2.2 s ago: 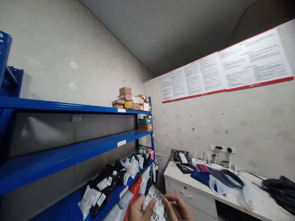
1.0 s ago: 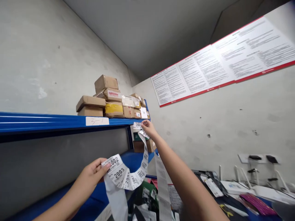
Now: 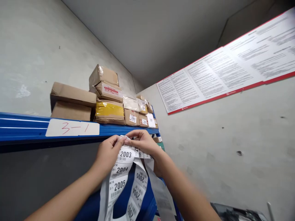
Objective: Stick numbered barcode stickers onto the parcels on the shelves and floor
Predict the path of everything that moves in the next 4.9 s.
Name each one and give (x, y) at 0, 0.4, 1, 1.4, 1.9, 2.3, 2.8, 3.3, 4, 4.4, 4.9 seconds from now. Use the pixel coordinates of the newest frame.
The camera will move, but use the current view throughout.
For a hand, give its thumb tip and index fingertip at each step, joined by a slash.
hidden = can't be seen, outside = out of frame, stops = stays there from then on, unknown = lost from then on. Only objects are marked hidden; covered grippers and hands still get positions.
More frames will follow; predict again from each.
long strip of numbered stickers: (121, 170) (115, 167) (120, 165) (110, 165) (106, 168) (114, 186) (111, 205) (101, 200) outside outside (77, 218)
barcode sticker 2002: (124, 141) (126, 141) (134, 103) (132, 103) (130, 104) stops
barcode sticker 2003: (125, 155) (122, 154) (122, 153) (112, 154) (109, 153) (117, 149) (113, 140) (107, 121) (111, 112) stops
barcode sticker 2004: (122, 170) (115, 168) (118, 170) (106, 172) (104, 173) (115, 166) (111, 159) (104, 138) (85, 146) (84, 141) (93, 130)
barcode sticker 2005: (119, 186) (109, 182) hidden hidden hidden (114, 186) (112, 179) (106, 154) (84, 169) (83, 163) (93, 148)
barcode sticker 2006: hidden hidden hidden hidden hidden (110, 204) (113, 204) (106, 174) (77, 198) (75, 192) (88, 171)
barcode sticker 2007: hidden hidden hidden hidden hidden outside outside (102, 199) outside outside (81, 202)
left hand: (126, 138)/(123, 146) (126, 142)/(125, 141) (124, 152)/(121, 156) (116, 152)/(112, 154) (110, 152)/(107, 156) (119, 147)/(116, 147) (111, 138)/(108, 146) (106, 141)/(105, 141) (77, 144)/(90, 149) (86, 135)/(92, 135) (95, 134)/(89, 148)
right hand: (123, 145)/(124, 140) (127, 141)/(129, 138) (136, 102)/(136, 102) (131, 105)/(132, 101) (133, 116)/(132, 118) (119, 150)/(120, 145) (111, 142)/(116, 139) (112, 114)/(113, 116) (106, 114)/(108, 110) (85, 134)/(92, 134) (98, 127)/(101, 128)

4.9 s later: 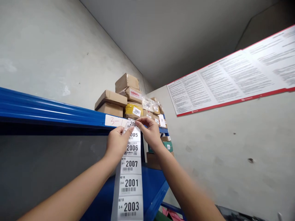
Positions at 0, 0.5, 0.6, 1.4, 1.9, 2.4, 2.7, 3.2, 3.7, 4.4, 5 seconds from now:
long strip of numbered stickers: (130, 172) (122, 168) (116, 169) (119, 174) (127, 171) (128, 169) (131, 158) (112, 155) (108, 156) (104, 159) (112, 179)
barcode sticker 2004: (133, 123) (135, 95) stops
barcode sticker 2005: (133, 135) (125, 135) (119, 134) (127, 127) (130, 127) (129, 125) (138, 85) (135, 83) (131, 81) (136, 83) (136, 83)
barcode sticker 2006: (132, 149) (125, 149) (118, 149) (125, 141) (129, 140) (129, 138) (129, 134) (113, 134) (110, 135) (107, 136) (118, 144)
barcode sticker 2007: (131, 165) (124, 167) (117, 168) (122, 156) (128, 155) (129, 152) (131, 144) (113, 147) (109, 149) (106, 151) (116, 160)
left hand: (134, 126)/(129, 135) (128, 134)/(125, 136) (122, 133)/(119, 135) (126, 122)/(124, 128) (130, 125)/(129, 121) (128, 119)/(118, 133) (128, 131)/(113, 139) (112, 132)/(95, 142) (106, 134)/(90, 146) (103, 134)/(94, 146) (119, 144)/(118, 144)
right hand: (136, 122)/(136, 122) (137, 95)/(137, 92) (136, 96)/(140, 90) (128, 123)/(130, 123) (134, 122)/(135, 121) (132, 121)/(133, 122) (142, 84)/(141, 84) (134, 83)/(144, 75) (123, 83)/(137, 76) (131, 78)/(137, 76) (118, 146)/(122, 141)

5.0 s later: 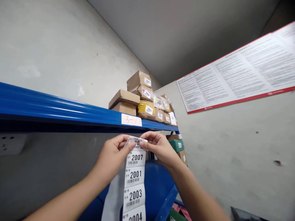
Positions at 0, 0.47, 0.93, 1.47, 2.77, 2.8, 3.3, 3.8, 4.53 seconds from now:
long strip of numbered stickers: (135, 177) (137, 174) (121, 186) (123, 186) (101, 145) (101, 145) (115, 146) (86, 193) (71, 190)
flat brown cardboard box: (124, 98) (124, 98) (124, 98) (124, 98) (127, 96) (127, 96) (133, 97) (124, 114) (124, 124)
barcode sticker 2006: (137, 143) (135, 123) (131, 110) (134, 110) stops
barcode sticker 2007: (136, 158) (135, 138) (127, 141) (128, 132) (129, 97) (129, 97) (137, 97) (124, 140) hidden
left hand: (138, 143)/(136, 142) (137, 140)/(129, 143) (128, 147)/(123, 151) (128, 135)/(128, 136) (120, 98)/(121, 94) (119, 98)/(121, 94) (120, 100)/(124, 91) (97, 133)/(115, 130) (82, 130)/(99, 117)
right hand: (138, 145)/(141, 140) (137, 118)/(138, 119) (133, 110)/(135, 106) (130, 137)/(129, 134) (131, 96)/(131, 95) (131, 95)/(131, 95) (132, 95)/(149, 78) (124, 143)/(135, 124) (98, 153)/(93, 145)

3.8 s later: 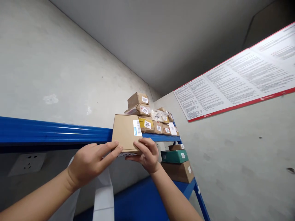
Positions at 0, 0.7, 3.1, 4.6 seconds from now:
long strip of numbered stickers: (104, 193) (95, 190) (116, 173) (120, 210)
flat brown cardboard box: (127, 134) (128, 142) (130, 115) (134, 119)
barcode sticker 2007: (128, 154) hidden (132, 114) (134, 119)
left hand: (109, 150)/(121, 147) (98, 148)/(111, 140) (131, 115)/(120, 116) (142, 122)/(125, 115)
right hand: (128, 156)/(135, 142) (110, 165)/(108, 159) (121, 126)/(138, 121) (134, 137)/(142, 132)

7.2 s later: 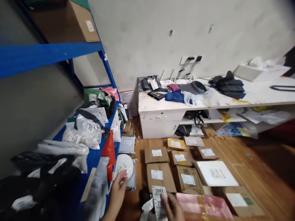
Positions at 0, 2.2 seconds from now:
long strip of numbered stickers: (159, 203) (121, 146)
left hand: (127, 176)/(127, 172) (116, 146)/(114, 146)
right hand: (161, 195)/(158, 194) (119, 139)/(121, 144)

